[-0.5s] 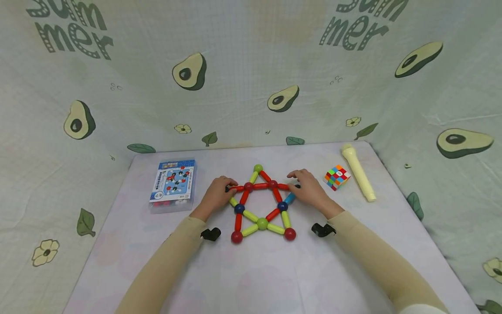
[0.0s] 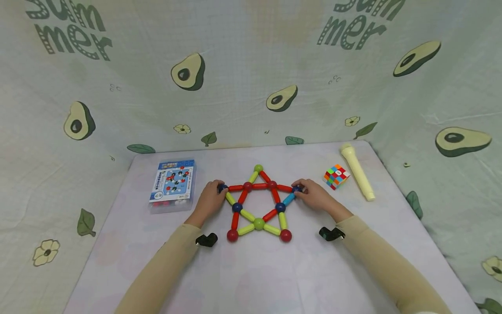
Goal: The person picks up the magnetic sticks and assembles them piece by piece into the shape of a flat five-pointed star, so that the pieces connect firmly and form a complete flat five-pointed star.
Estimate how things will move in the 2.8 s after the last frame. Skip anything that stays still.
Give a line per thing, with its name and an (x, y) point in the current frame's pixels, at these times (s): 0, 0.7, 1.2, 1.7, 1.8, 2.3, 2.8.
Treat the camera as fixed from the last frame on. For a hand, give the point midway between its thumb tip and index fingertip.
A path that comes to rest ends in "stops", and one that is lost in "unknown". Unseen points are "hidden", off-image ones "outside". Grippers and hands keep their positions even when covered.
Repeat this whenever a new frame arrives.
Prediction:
left hand: (225, 188) (231, 199) (241, 214) (242, 214) (243, 215) (243, 212) (244, 209)
right hand: (296, 191) (296, 192) (280, 210) (281, 209) (280, 209) (280, 207) (279, 205)

